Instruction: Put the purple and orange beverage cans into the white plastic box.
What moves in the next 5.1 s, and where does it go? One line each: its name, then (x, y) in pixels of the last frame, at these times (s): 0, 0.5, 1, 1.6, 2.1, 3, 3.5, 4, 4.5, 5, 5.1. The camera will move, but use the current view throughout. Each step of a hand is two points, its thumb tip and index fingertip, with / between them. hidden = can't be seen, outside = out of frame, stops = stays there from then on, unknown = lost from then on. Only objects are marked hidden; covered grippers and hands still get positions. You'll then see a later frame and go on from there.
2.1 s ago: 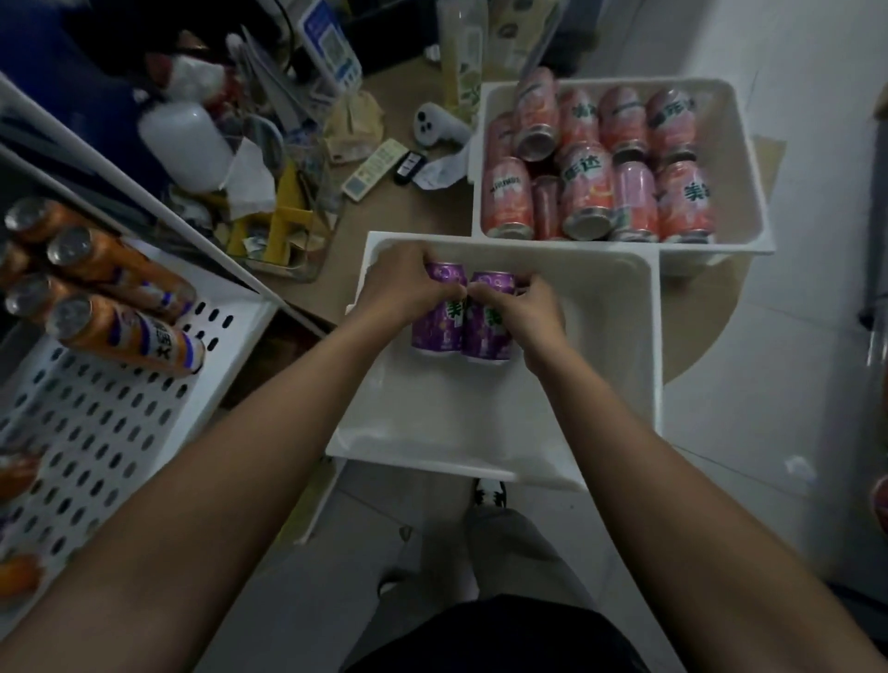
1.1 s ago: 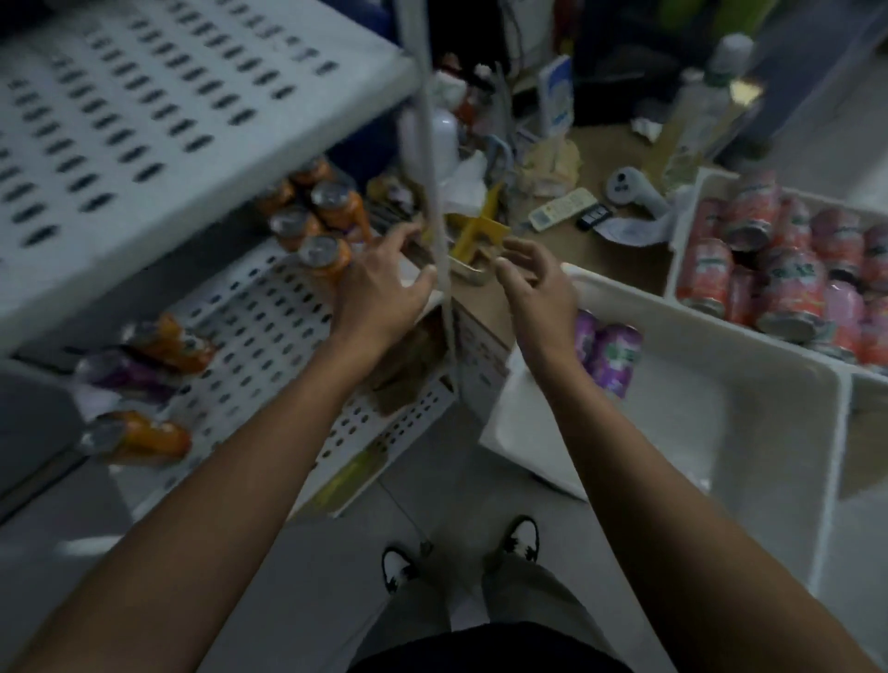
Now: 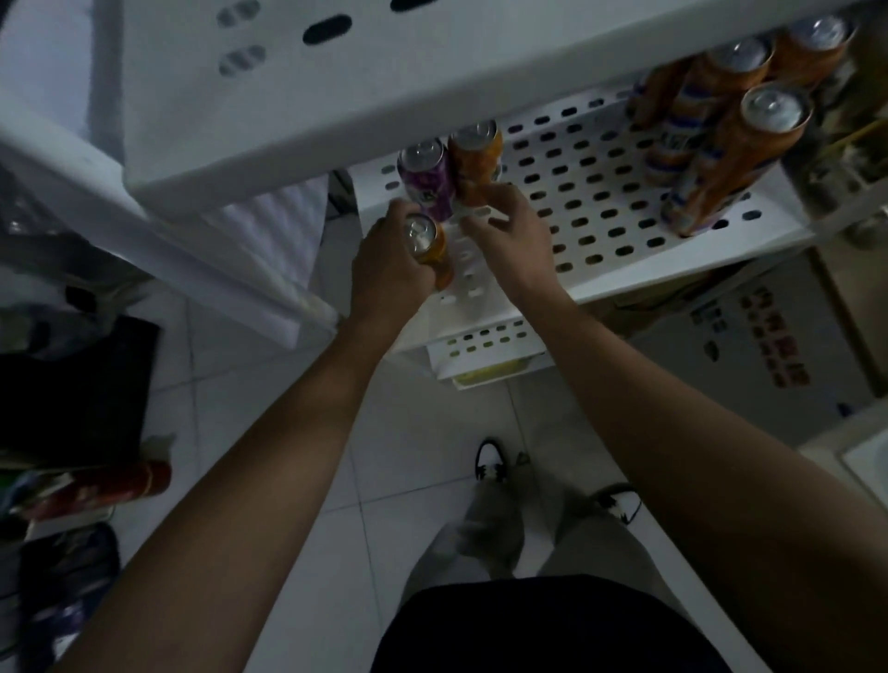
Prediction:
purple soda can: (427, 178) (427, 178) (427, 178) (427, 178) (427, 178) (427, 178) (427, 178) (431, 175) (434, 172) (610, 184) (708, 189)
short orange soda can: (427, 247) (427, 235) (530, 173) outside outside outside outside stops
short orange soda can: (476, 160) (471, 157) (607, 145) outside outside outside outside stops
left hand: (425, 271)/(420, 218) (452, 244)/(427, 204) (575, 196)/(522, 124) outside outside outside outside (485, 180)/(482, 148) (457, 200)/(431, 145) (657, 184)/(643, 130) (789, 173)/(767, 124)
right hand: (462, 215)/(474, 194) (453, 187)/(476, 129) (587, 169)/(631, 120) outside outside outside outside (541, 174)/(565, 134) (520, 195)/(543, 166) (651, 181)/(658, 157) (747, 206)/(759, 159)

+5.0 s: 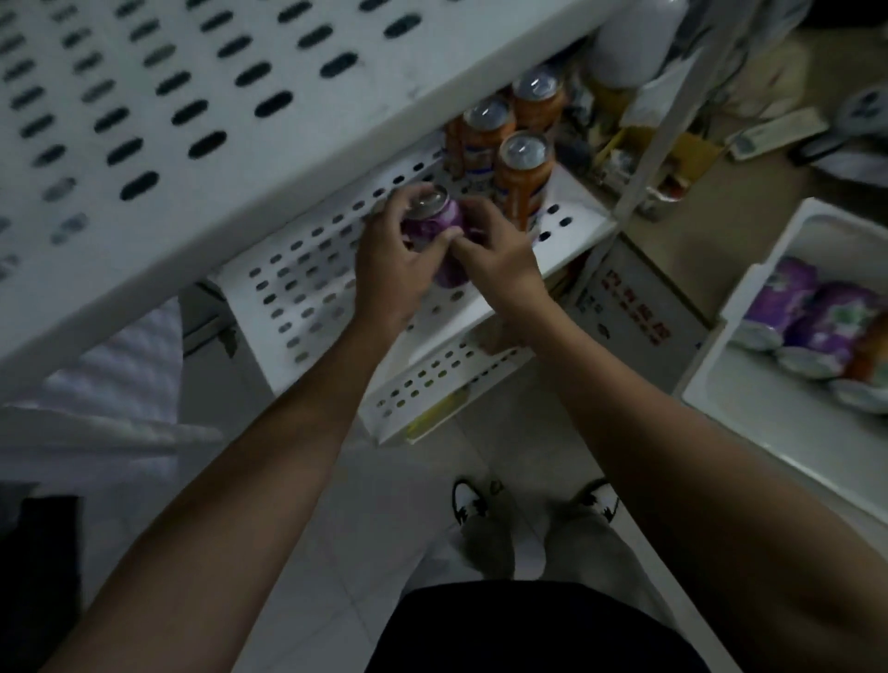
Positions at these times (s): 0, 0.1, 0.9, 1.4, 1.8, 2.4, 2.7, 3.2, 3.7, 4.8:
purple soda can: (437, 235) (508, 218) outside outside stops
tall orange can with blue stripes: (522, 180) (522, 180) (522, 180) (522, 180) (522, 180) (527, 187) (521, 187) (583, 168) outside (821, 396)
left hand: (456, 232)/(431, 193) (535, 201)/(511, 168) outside outside (790, 211)/(793, 173) (518, 179)/(506, 137) (525, 198)/(506, 151) (605, 170)/(581, 108) outside (694, 205)/(679, 158)
right hand: (449, 230)/(454, 208) (523, 230)/(523, 192) outside outside (812, 200)/(844, 164) (542, 189)/(568, 143) (508, 205)/(542, 145) (580, 164)/(609, 145) outside (787, 207)/(801, 205)

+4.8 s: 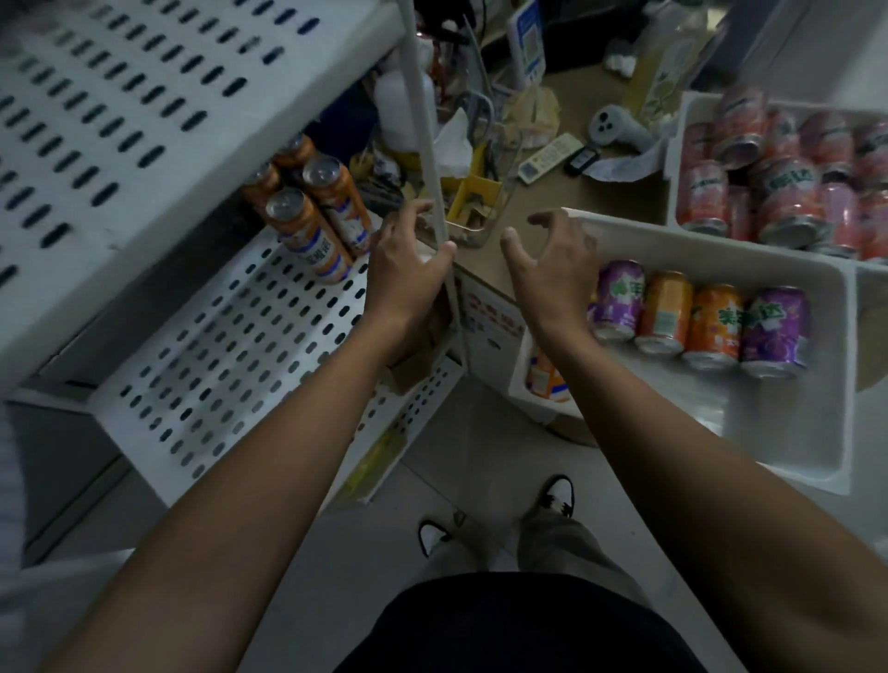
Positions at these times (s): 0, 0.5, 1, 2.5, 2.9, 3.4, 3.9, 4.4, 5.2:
tall orange can with blue stripes: (307, 235) (300, 227) (308, 234) (625, 349) (609, 356) (613, 347) stops
tall orange can with blue stripes: (340, 203) (340, 203) (337, 199) (686, 358) (660, 369) (659, 377) stops
tall orange can with blue stripes: (262, 187) (262, 187) (262, 187) (262, 187) (262, 187) (262, 187) (262, 187) (278, 199) (311, 242)
tall orange can with blue stripes: (294, 154) (294, 154) (294, 154) (294, 154) (294, 154) (294, 154) (294, 154) (307, 173) (357, 221)
left hand: (452, 242)/(432, 208) (339, 249)/(314, 224) (316, 239)/(265, 214) (673, 344)/(656, 282) (654, 330)/(627, 288) (597, 266)/(573, 228) (379, 229)/(347, 203) (298, 202)/(249, 176) (338, 233)/(285, 212)
right hand: (509, 228)/(531, 221) (334, 245)/(359, 198) (322, 216)/(349, 178) (686, 328)/(719, 328) (653, 336)/(695, 332) (617, 271)/(669, 246) (386, 230)/(411, 199) (309, 190)/(335, 161) (336, 231)/(358, 193)

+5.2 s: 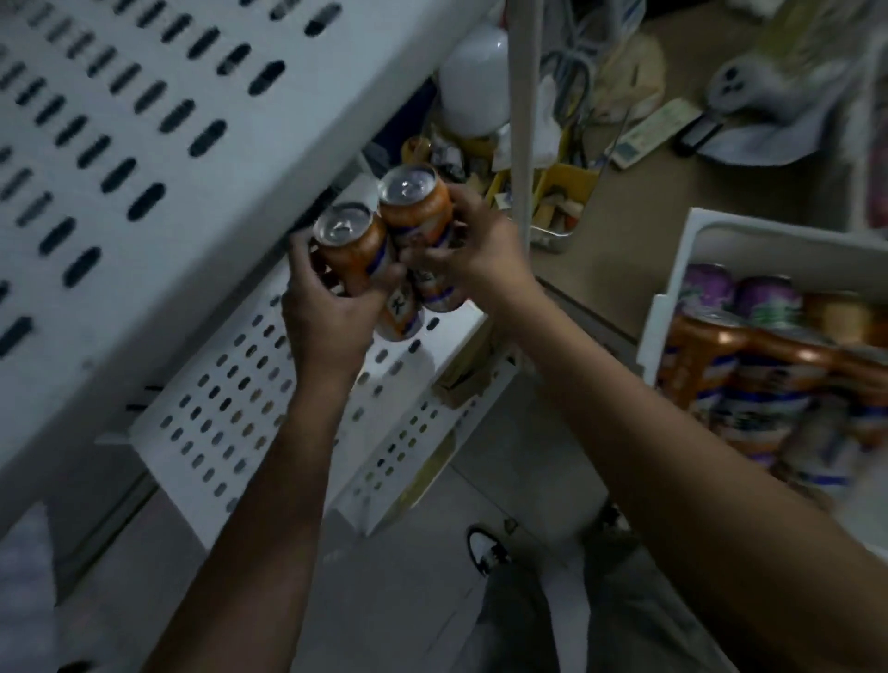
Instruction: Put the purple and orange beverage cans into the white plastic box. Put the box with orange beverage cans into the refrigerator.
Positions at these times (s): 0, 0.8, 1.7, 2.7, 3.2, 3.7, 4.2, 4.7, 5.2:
purple soda can: (705, 290) (705, 290) (705, 290) (705, 290) (705, 290) (704, 291) (744, 338) outside outside
purple soda can: (767, 301) (767, 301) (767, 301) (767, 301) (767, 301) (764, 302) (805, 355) outside outside
short orange soda can: (837, 316) (837, 316) (837, 316) (837, 316) (837, 316) (838, 318) (886, 384) outside outside
tall orange can with blue stripes: (698, 362) (698, 362) (698, 362) (698, 362) (698, 362) (687, 391) (721, 446) outside outside
tall orange can with blue stripes: (771, 393) (771, 393) (771, 393) (771, 393) (771, 393) (771, 415) (811, 481) outside outside
tall orange can with blue stripes: (841, 420) (841, 420) (841, 420) (841, 420) (841, 420) (844, 438) outside outside outside
tall orange can with blue stripes: (368, 269) outside outside outside outside outside outside outside hidden
tall orange can with blue stripes: (423, 237) outside outside outside outside outside outside outside hidden
white plastic box: (777, 361) (777, 361) (777, 361) (777, 361) (796, 378) (792, 378) (822, 443) outside outside
left hand: (405, 263)/(336, 233) outside outside (778, 356)/(732, 302) (751, 384)/(723, 310) (776, 355)/(669, 310) (825, 410)/(729, 358) outside unknown
right hand: (401, 257)/(426, 202) outside outside outside outside outside outside unknown

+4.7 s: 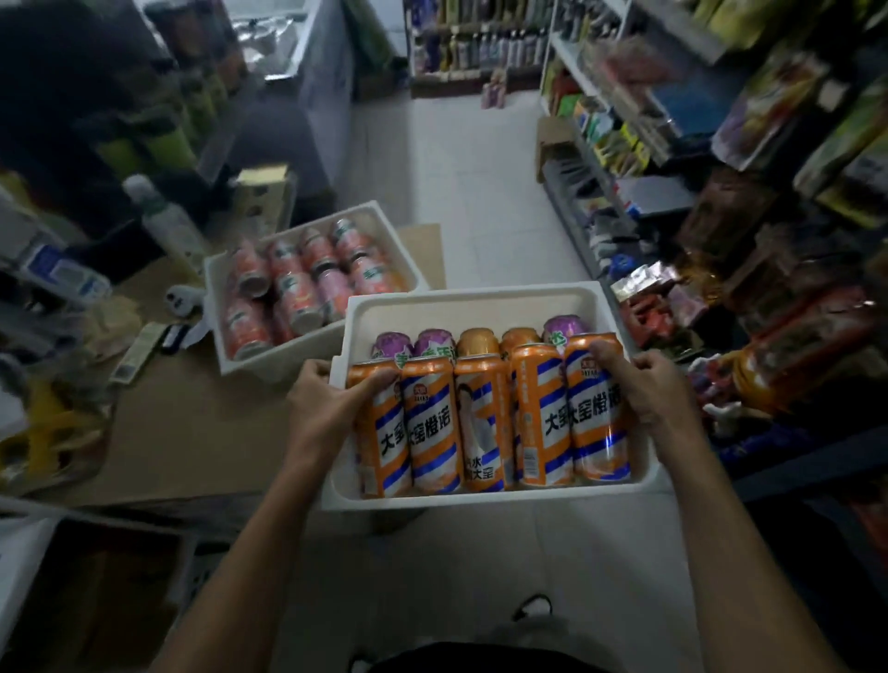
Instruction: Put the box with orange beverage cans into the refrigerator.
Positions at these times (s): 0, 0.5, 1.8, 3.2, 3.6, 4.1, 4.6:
purple soda can: (393, 348) (488, 165) outside outside outside hidden hidden
purple soda can: (434, 344) (524, 163) outside outside outside hidden hidden
purple soda can: (565, 330) (629, 160) outside outside outside hidden hidden
short orange soda can: (477, 343) (559, 164) outside outside outside hidden hidden
short orange soda can: (520, 340) (589, 170) hidden hidden hidden hidden hidden
tall orange can with blue stripes: (380, 429) (490, 207) outside outside outside outside outside
tall orange can with blue stripes: (431, 425) (532, 204) outside outside outside outside outside
tall orange can with blue stripes: (483, 423) (572, 209) outside outside outside outside outside
tall orange can with blue stripes: (541, 415) (618, 208) outside outside outside outside outside
tall orange can with blue stripes: (598, 408) (664, 200) outside outside outside outside outside
white plastic box: (486, 397) (572, 198) outside outside outside outside outside
left hand: (394, 374)/(351, 368) (501, 161)/(461, 174) outside outside outside outside outside
right hand: (593, 344)/(610, 372) (670, 128)/(667, 186) outside outside outside outside outside

